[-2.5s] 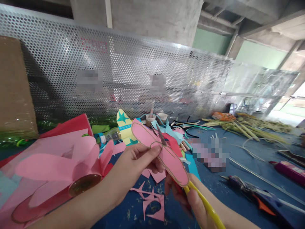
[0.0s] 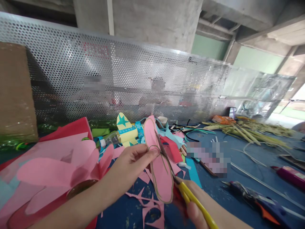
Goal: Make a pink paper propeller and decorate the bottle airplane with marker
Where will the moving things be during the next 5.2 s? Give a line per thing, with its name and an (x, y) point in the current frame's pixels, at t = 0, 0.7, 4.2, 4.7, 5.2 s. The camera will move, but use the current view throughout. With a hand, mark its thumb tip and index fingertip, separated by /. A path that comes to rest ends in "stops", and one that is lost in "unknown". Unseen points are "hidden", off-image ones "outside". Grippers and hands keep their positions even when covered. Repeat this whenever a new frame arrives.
yellow and red handled scissors: hidden (178, 182) (189, 188) stops
left hand: (160, 149)/(146, 165) (160, 151)/(149, 165) (166, 153)/(161, 165) (166, 151)/(162, 165) (160, 146)/(157, 159)

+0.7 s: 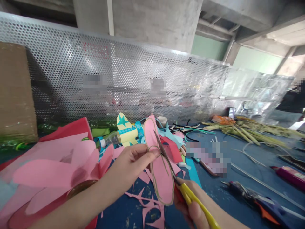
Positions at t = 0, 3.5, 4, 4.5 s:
yellow and red handled scissors: (178, 182) (189, 188) stops
left hand: (160, 151)/(150, 165) (166, 153)/(161, 165) (166, 151)/(163, 165) (160, 146)/(157, 159)
right hand: (188, 203)/(166, 207) (181, 192)/(167, 205) unknown

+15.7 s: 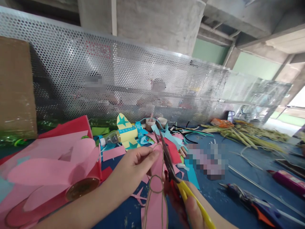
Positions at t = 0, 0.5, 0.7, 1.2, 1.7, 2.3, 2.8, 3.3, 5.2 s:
pink paper propeller: (156, 184) (156, 184) (154, 182) (146, 178) (140, 174) (124, 171) (118, 169) (166, 176) (158, 198)
yellow and red handled scissors: hidden hidden hidden (176, 178) (176, 179) (174, 181) (176, 172) (167, 160) (172, 160)
pink bottle airplane: (76, 170) (76, 170) (76, 170) (76, 170) (76, 170) (76, 170) (76, 170) (76, 170) (79, 157)
left hand: (162, 149)/(159, 170) (162, 150)/(159, 169) (161, 149)/(162, 168) (160, 147)/(164, 167) (158, 145)/(159, 164) (151, 149)/(143, 168) (146, 154)/(139, 167) (159, 164)/(156, 161) (102, 125)/(100, 125)

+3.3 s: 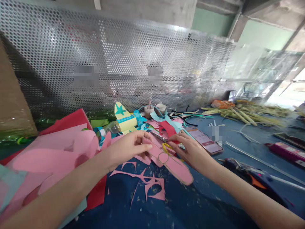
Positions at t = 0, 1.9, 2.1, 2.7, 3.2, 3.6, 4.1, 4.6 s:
pink paper propeller: (163, 157) (158, 177) (159, 178) (163, 197) (159, 172) (159, 177) (166, 183) (166, 182)
pink bottle airplane: (74, 151) (75, 149) (96, 147) (137, 143) (136, 141) (137, 142) (136, 140) (137, 144)
blue hot glue gun: (253, 177) (253, 177) (253, 177) (253, 177) (253, 177) (253, 177) (253, 177) (260, 177)
left hand: (156, 147)/(153, 145) (94, 115)/(94, 116) unknown
right hand: (169, 143)/(168, 147) (162, 175)/(163, 179) (165, 173)/(161, 178) (173, 190)/(165, 196) (166, 168)/(164, 169) (169, 174)/(166, 176) (224, 155)/(227, 157) (252, 176)/(264, 183)

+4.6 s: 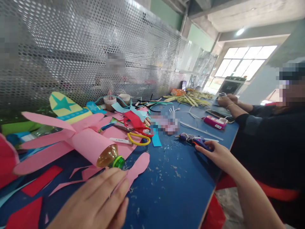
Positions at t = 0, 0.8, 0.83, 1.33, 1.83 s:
blue hot glue gun: (199, 144) (201, 147) (196, 150) (168, 174) hidden
left hand: (120, 197)/(132, 186) (137, 221)/(137, 192) (136, 222)/(137, 192) (138, 222)/(138, 195) (137, 222)/(138, 196)
right hand: (195, 145)/(201, 147) (188, 153)/(187, 153) (184, 159)/(183, 160) (161, 191)/(168, 191) unknown

